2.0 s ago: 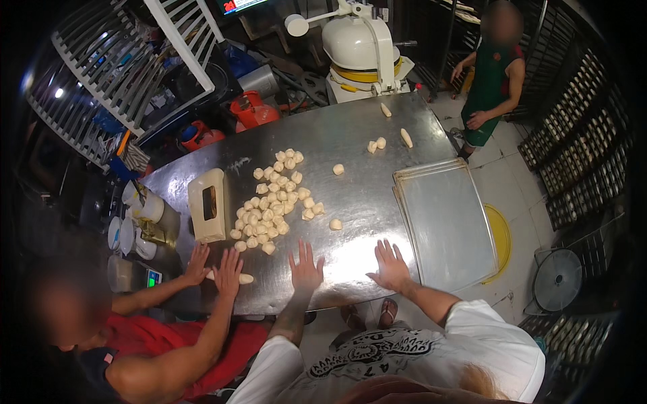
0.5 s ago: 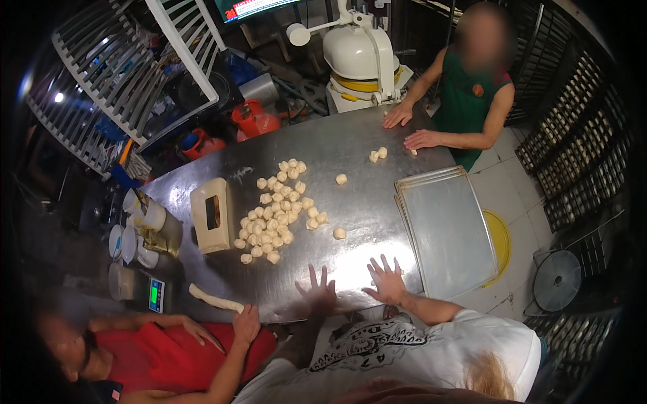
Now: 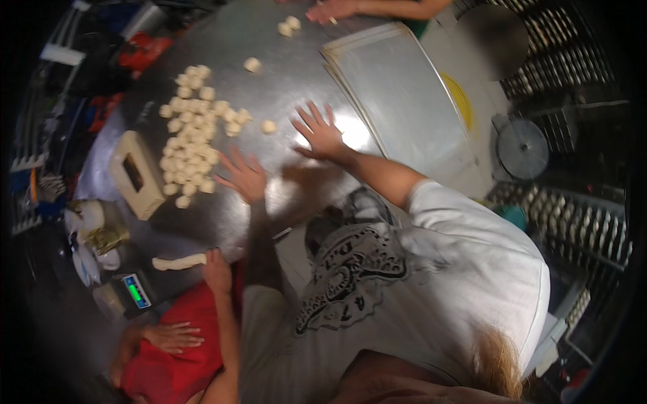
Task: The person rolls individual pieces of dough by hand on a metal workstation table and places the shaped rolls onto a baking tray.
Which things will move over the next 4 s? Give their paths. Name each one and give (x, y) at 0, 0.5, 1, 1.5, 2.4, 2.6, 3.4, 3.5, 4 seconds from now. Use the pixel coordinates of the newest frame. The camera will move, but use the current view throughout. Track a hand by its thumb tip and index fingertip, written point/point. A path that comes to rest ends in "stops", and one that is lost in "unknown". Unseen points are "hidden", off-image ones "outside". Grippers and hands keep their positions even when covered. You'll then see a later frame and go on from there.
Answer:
pale dough piece: hidden (269, 196) (402, 152) (410, 152) stops
pale dough piece: hidden (330, 159) (429, 139) stops
pale dough piece: (268, 126) (268, 126) (268, 126) (268, 126) (346, 155) hidden hidden hidden hidden
left hand: (252, 155)/(233, 147) (272, 204)/(263, 195) (394, 154)/(379, 144) (306, 167)/(329, 151) (268, 202)/(254, 201) (268, 184)/(250, 182) (266, 175)/(258, 182) (265, 173)/(258, 181) (258, 171)/(252, 176)
right hand: (296, 148)/(297, 119) (336, 166)/(329, 156) (442, 134)/(441, 124) (337, 186)/(322, 171) (339, 157)/(339, 147) (317, 157)/(321, 146) (306, 149)/(314, 142) (308, 148)/(316, 142) (307, 140)/(314, 134)

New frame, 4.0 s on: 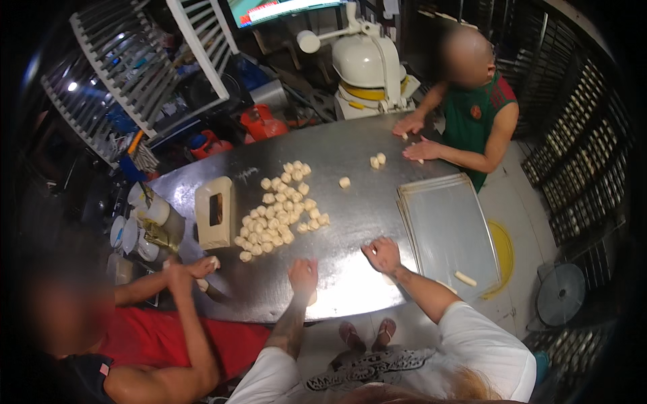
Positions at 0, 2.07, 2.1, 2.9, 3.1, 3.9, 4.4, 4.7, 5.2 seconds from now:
pale dough piece: (311, 296) hidden hidden hidden hidden (326, 286) (400, 282) (433, 263) (438, 263)
pale dough piece: hidden hidden hidden (393, 265) (377, 286) (443, 276) (482, 266) (484, 271) (484, 271)
left hand: (317, 266)/(310, 267) (327, 280)/(316, 264) (327, 291)/(316, 274) (322, 260)/(307, 248) (332, 284)/(319, 269) (328, 283)/(321, 268) (385, 284)/(375, 274) (421, 260)/(410, 255) (343, 272)/(351, 265)
right hand: (366, 258)/(374, 255) (365, 289)/(376, 262) (367, 299)/(378, 271) (356, 270)/(369, 243) (363, 293)/(372, 266) (367, 279)/(365, 261) (476, 274)/(478, 264) (497, 261)/(495, 257) (358, 279)/(353, 264)

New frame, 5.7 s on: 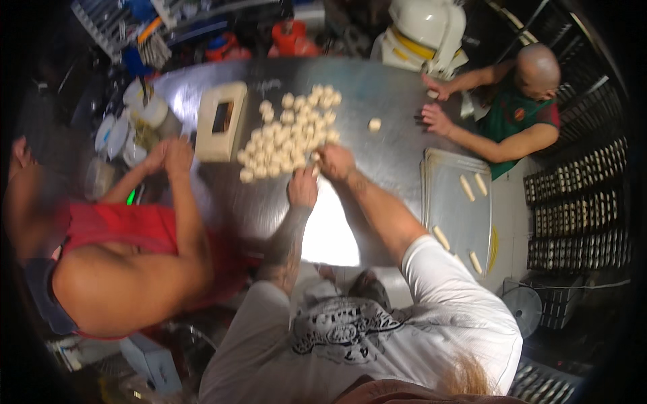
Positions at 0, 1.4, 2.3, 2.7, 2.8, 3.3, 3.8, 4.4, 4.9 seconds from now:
pale dough piece: (313, 172) hidden hidden hidden (303, 242) (308, 244) hidden hidden (316, 224)
pale dough piece: (316, 157) hidden hidden hidden hidden hidden (390, 260) (375, 248) hidden
left hand: (313, 179)/(309, 169) (328, 211)/(316, 214) (317, 226)/(306, 211) (316, 213)/(304, 215) (314, 212)/(302, 217) (319, 222)/(309, 223) (314, 249)/(310, 228) (325, 220)/(314, 199) (323, 208)/(313, 189)
right hand: (315, 161)/(317, 153) (364, 218)/(373, 218) (372, 232)/(386, 215) (371, 228)/(381, 216) (371, 228)/(381, 215) (371, 233)/(382, 221) (378, 263)/(395, 237) (361, 250)/(379, 221) (359, 225)/(369, 199)

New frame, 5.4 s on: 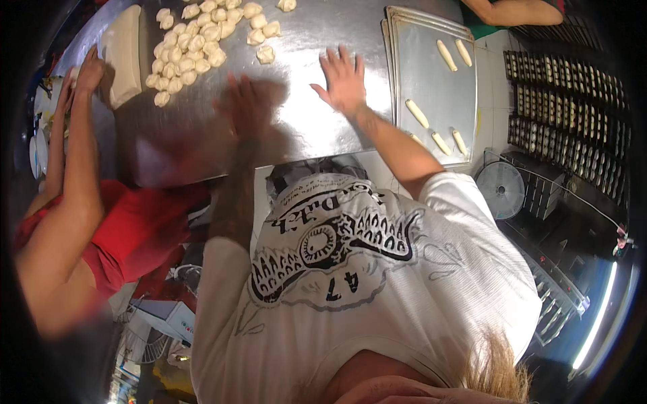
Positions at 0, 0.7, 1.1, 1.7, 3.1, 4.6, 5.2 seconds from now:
pale dough piece: (263, 121) (263, 129) (386, 120) hidden (437, 113) stops
pale dough piece: hidden (337, 106) (452, 108) (447, 112) (459, 112) stops
left hand: (264, 97)/(246, 82) (261, 133)/(259, 117) (374, 121)/(361, 102) (452, 116)/(457, 101) (265, 112)/(248, 104) (266, 73)/(256, 84) (263, 117)/(247, 104)
right hand: (311, 93)/(322, 61) (341, 113)/(337, 100) (451, 116)/(455, 106) (454, 129)/(456, 120) (350, 112)/(358, 97) (324, 68)/(336, 74) (332, 113)/(346, 86)

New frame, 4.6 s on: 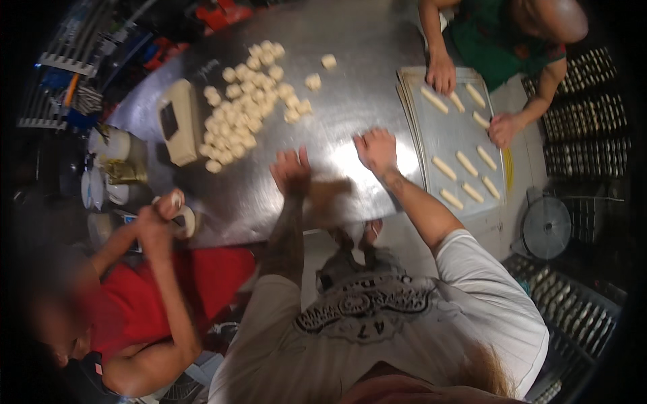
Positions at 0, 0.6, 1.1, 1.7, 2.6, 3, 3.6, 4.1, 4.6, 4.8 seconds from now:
pale dough piece: hidden hidden (295, 204) (296, 201) hidden hidden hidden (306, 185) (436, 131) (440, 124)
pale dough piece: hidden hidden hidden hidden (368, 197) (368, 198) (396, 175) (423, 152) (466, 126) (466, 126)
left hand: (302, 148)/(295, 159) (304, 189)/(289, 177) (297, 174)/(287, 179) (300, 179)/(292, 181) (311, 195)/(297, 175) (317, 194)/(301, 176) (298, 148)/(282, 133) (301, 193)/(293, 183) (415, 126)/(398, 120) (395, 138)/(398, 142)
right hand: (352, 139)/(364, 143) (365, 179)/(374, 153) (354, 168)/(365, 154) (353, 168)/(365, 153) (358, 202)/(368, 169) (356, 209)/(366, 177) (339, 154)/(347, 126) (408, 156)/(406, 144) (471, 150)/(470, 144) (422, 178)/(420, 162)

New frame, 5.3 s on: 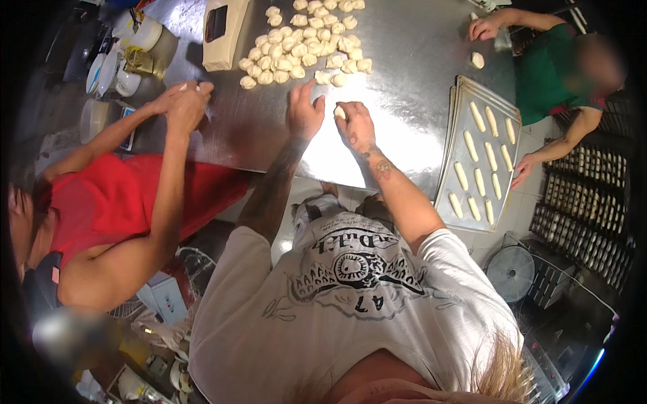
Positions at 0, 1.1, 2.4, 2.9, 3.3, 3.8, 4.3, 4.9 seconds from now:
pale dough piece: (341, 111) hidden hidden (407, 173) hidden hidden hidden hidden
left hand: (320, 98)/(312, 84) (338, 139)/(325, 133) (329, 136)/(316, 123) (328, 138)/(316, 139) (331, 130)/(318, 130) (326, 140)/(314, 137) (341, 136)/(339, 111) (335, 133)/(324, 111)
right hand: (338, 119)/(341, 105) (378, 140)/(387, 139) (384, 142)/(398, 129) (384, 151)/(396, 143) (380, 146)/(393, 136) (380, 148)/(395, 141) (377, 153)/(400, 125) (366, 155)/(390, 131)

